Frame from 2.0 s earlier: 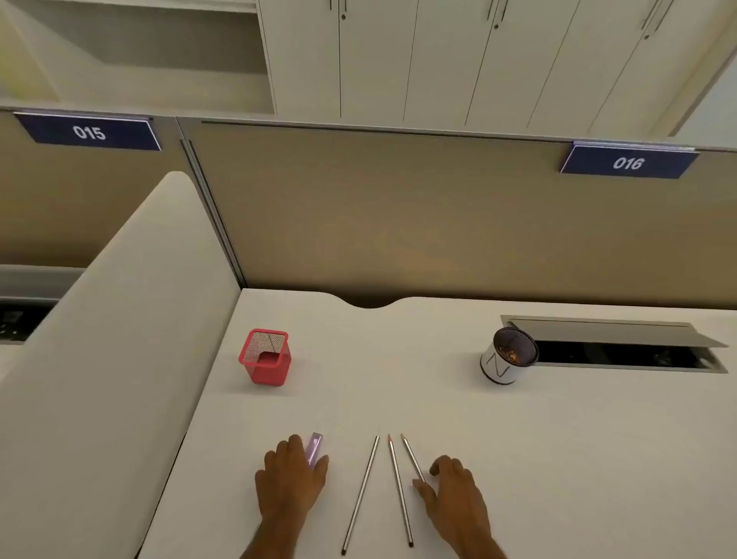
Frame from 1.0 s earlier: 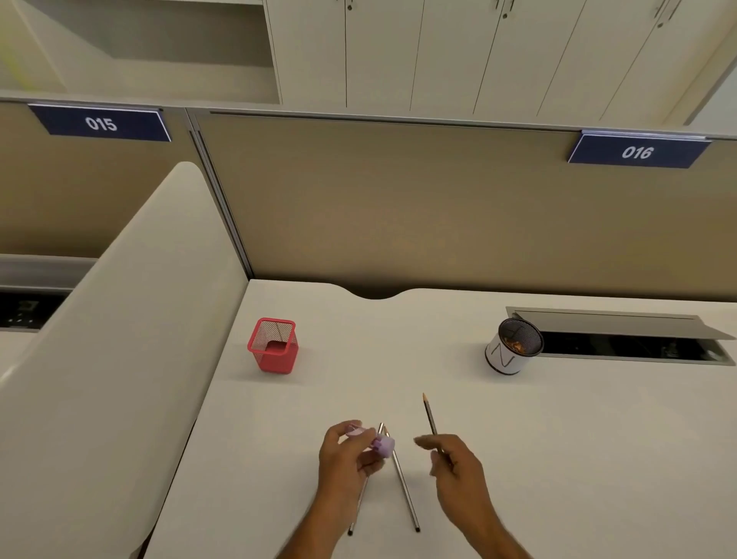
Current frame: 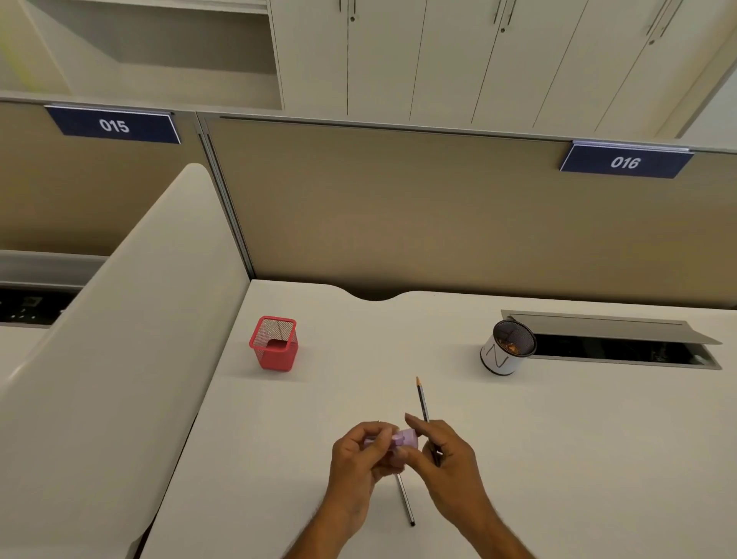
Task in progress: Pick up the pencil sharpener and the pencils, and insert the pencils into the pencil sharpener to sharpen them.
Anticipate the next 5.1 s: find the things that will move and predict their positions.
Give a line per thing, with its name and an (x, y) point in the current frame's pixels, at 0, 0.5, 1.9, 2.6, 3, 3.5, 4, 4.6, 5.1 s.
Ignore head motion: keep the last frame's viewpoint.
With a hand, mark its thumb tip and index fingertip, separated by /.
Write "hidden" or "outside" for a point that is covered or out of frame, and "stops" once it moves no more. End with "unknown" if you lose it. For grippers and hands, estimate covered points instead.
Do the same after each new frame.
purple pencil sharpener: (396, 440) (396, 439) (384, 423) (383, 439) (384, 443) (382, 441) (386, 444) (387, 432) (385, 435)
striped pencil: (427, 420) (433, 417) (435, 426) (432, 439) (432, 445) (433, 444) (437, 445) (438, 435) (431, 443)
left hand: (391, 434)/(396, 432) (411, 454)/(401, 415) (383, 429)/(390, 414) (386, 442)/(395, 431) (397, 450)/(398, 428) (392, 452)/(393, 437) (395, 450)/(401, 434) (393, 436)/(402, 424) (389, 445)/(401, 430)
right hand: (398, 450)/(404, 418) (406, 439)/(411, 417) (444, 433)/(437, 420) (439, 444)/(449, 448) (432, 453)/(434, 437) (438, 448)/(448, 451) (434, 452)/(440, 441) (428, 440)/(436, 431) (428, 438)/(444, 456)

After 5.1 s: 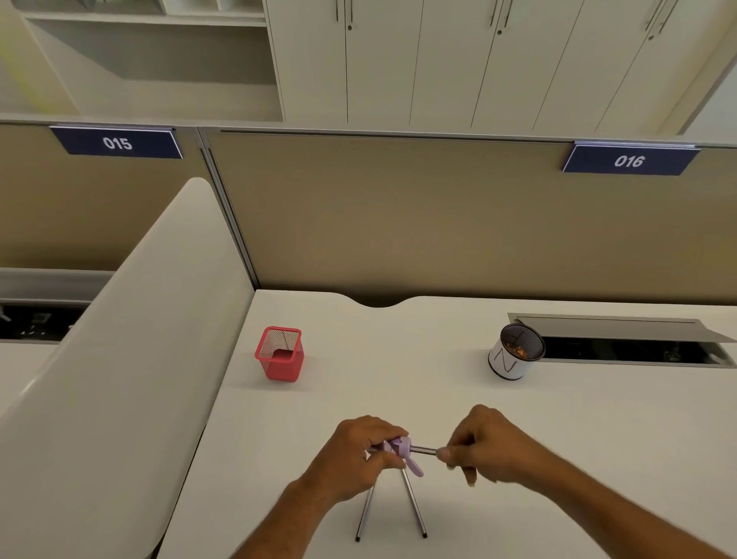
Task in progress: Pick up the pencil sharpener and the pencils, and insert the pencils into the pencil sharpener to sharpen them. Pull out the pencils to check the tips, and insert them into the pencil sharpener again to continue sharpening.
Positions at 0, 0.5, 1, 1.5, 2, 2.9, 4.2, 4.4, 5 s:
purple pencil sharpener: (394, 446) (391, 436) (391, 430) (390, 433) (390, 426) (386, 424) (383, 423) (378, 418) (374, 422)
striped pencil: (441, 453) (437, 433) (445, 425) (439, 427) (457, 430) (452, 433) (437, 428) (445, 436) (435, 456)
left hand: (398, 456)/(410, 440) (397, 437)/(410, 442) (394, 440)/(406, 429) (394, 441)/(405, 430) (394, 434)/(403, 417) (396, 432)/(400, 414) (387, 430)/(393, 416) (385, 426)/(390, 414) (381, 433)/(380, 413)
right hand: (437, 448)/(454, 467) (439, 435)/(448, 434) (433, 446)/(440, 433) (432, 436)/(446, 448) (448, 432)/(453, 468) (441, 458)/(454, 450) (444, 438)/(446, 466) (448, 448)/(442, 460) (433, 469)/(444, 479)

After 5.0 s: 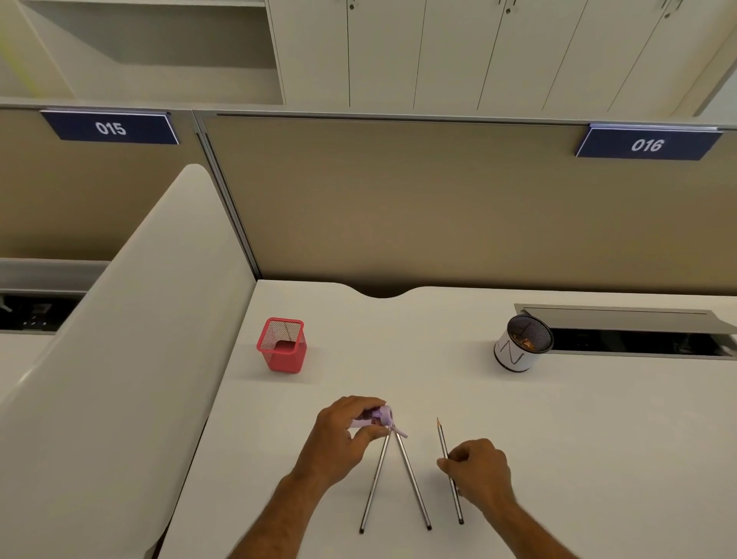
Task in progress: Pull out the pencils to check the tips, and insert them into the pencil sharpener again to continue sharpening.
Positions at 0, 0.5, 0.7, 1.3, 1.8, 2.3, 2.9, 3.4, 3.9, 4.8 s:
purple pencil sharpener: (378, 416) (376, 419) (377, 419) (378, 422) (379, 423) (379, 428) (390, 435) (397, 433) stops
striped pencil: (412, 478) (412, 478) (412, 478) (414, 472) (436, 449) (443, 444) (450, 434) (455, 441) (448, 430) (454, 436)
left hand: (385, 427)/(385, 407) (382, 429)/(384, 411) (383, 429)/(384, 410) (383, 430)/(385, 411) (384, 431)/(390, 415) (383, 436)/(391, 420) (396, 442)/(406, 432) (401, 438)/(409, 432) (398, 430)/(407, 422) (402, 433)/(413, 433)
right hand: (438, 463)/(449, 473) (450, 474)/(454, 475) (444, 470)/(453, 473) (408, 485)/(422, 488) (450, 467)/(444, 461) (464, 456)/(456, 450) (460, 433)/(461, 425) (458, 431)/(480, 463) (458, 429)/(467, 423) (453, 430)/(471, 448)

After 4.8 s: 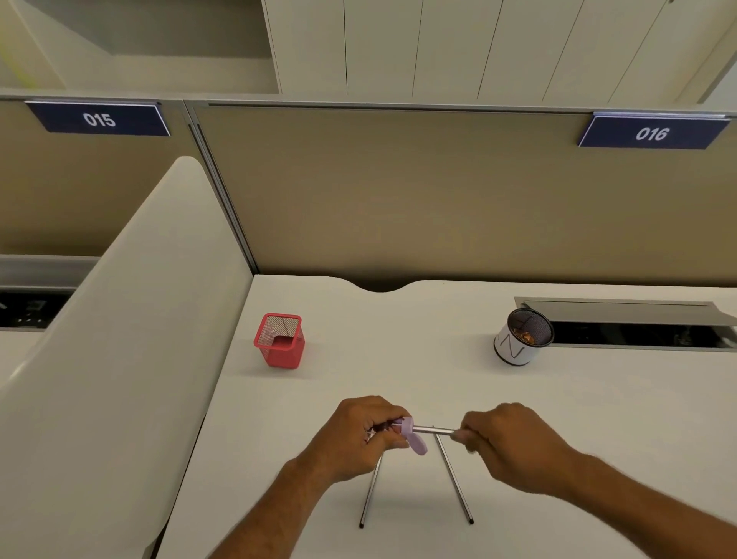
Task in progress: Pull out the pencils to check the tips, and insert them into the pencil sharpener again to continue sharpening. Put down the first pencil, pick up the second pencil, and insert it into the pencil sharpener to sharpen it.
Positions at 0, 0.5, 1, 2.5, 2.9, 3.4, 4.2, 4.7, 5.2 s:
purple pencil sharpener: (397, 426) (400, 421) (402, 427) (390, 411) (392, 411) (370, 412) (360, 420) stops
striped pencil: (454, 433) (453, 419) (458, 431) (479, 443) (474, 432) (442, 466) (432, 476) (434, 483) (434, 483)
left hand: (402, 430)/(412, 430) (405, 425)/(413, 421) (409, 432)/(417, 426) (396, 419)/(396, 397) (401, 421)/(402, 397) (381, 420)/(384, 406) (370, 429)/(374, 412) stops
right hand: (453, 426)/(471, 444) (459, 416)/(466, 403) (450, 431)/(465, 439) (468, 434)/(475, 470) (469, 450)/(473, 441) (428, 467)/(438, 474) (414, 476)/(436, 475) (358, 477)/(384, 483) (383, 486)/(391, 496)

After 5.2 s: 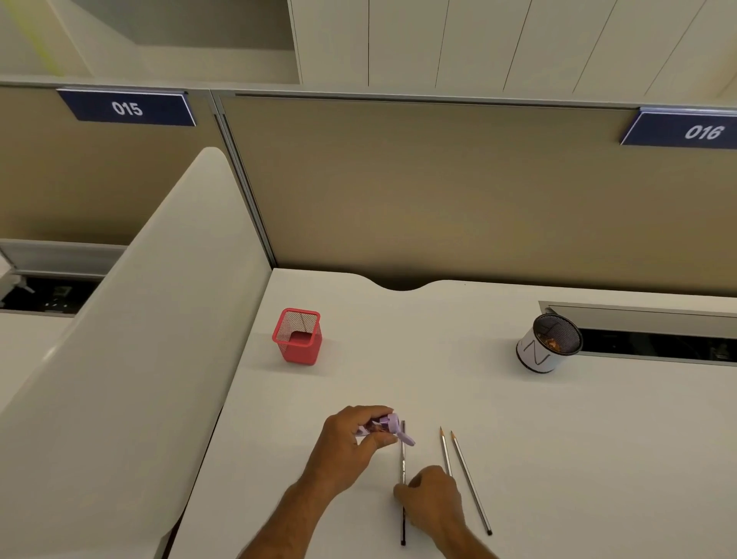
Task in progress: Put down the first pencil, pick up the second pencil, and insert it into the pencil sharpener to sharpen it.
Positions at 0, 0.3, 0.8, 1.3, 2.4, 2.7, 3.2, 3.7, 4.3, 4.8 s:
purple pencil sharpener: (382, 424) (384, 422) (398, 429) (398, 432) (406, 447) stops
striped pencil: (403, 482) (446, 467) (481, 440) (480, 438) (496, 470) stops
left hand: (394, 433)/(395, 411) (394, 430)/(394, 416) (413, 438)/(406, 423) (404, 438)/(409, 426) (415, 454)/(424, 438) (412, 449)/(423, 441) (413, 451)/(422, 447) (414, 454)/(425, 441) (416, 455)/(426, 445) (417, 452)/(422, 448)
right hand: (399, 490)/(407, 500) (449, 483)/(450, 477) (504, 454)/(497, 439) (508, 453)/(496, 435) (504, 465)/(513, 462) (504, 469)/(525, 483) (506, 472)/(523, 481) (504, 466)/(516, 466) (506, 469)/(521, 475) (490, 466)/(511, 483)

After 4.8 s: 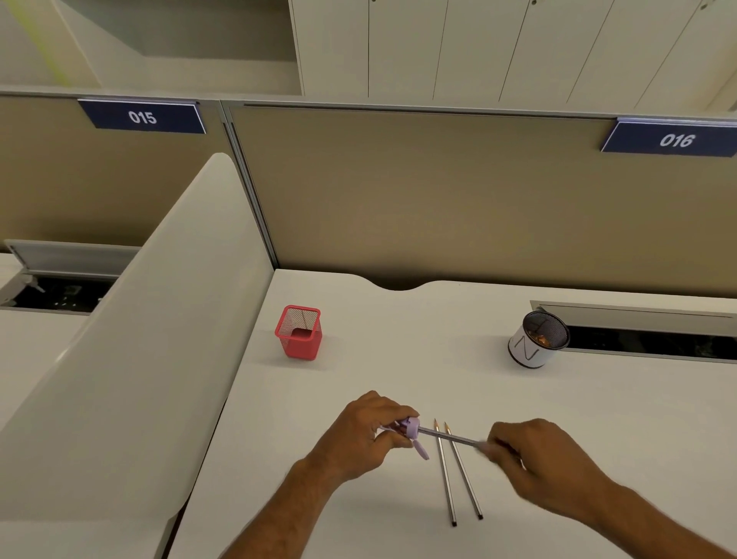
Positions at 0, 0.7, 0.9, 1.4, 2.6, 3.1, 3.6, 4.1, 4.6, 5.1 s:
purple pencil sharpener: (403, 428) (405, 429) (402, 427) (406, 427) (415, 417) (424, 392) (426, 397) (434, 399) (433, 400) (431, 405)
striped pencil: (477, 444) (478, 447) (476, 437) (478, 444) (489, 429) (502, 416) (506, 410) (514, 425) (512, 429) (508, 420)
left hand: (410, 434)/(415, 429) (409, 437)/(416, 428) (407, 436)/(415, 433) (409, 435)/(417, 431) (420, 427)/(436, 421) (428, 398)/(441, 381) (432, 405)/(443, 391) (438, 408)/(450, 391) (439, 407)/(452, 389) (436, 414)/(450, 395)
right hand: (476, 444)/(496, 460) (477, 447)/(491, 457) (486, 444)/(498, 447) (480, 435)/(495, 457) (497, 435)/(499, 425) (501, 401)/(524, 441) (518, 410)/(522, 402) (509, 428)/(527, 444) (509, 418)/(524, 452) (521, 425)/(524, 412)

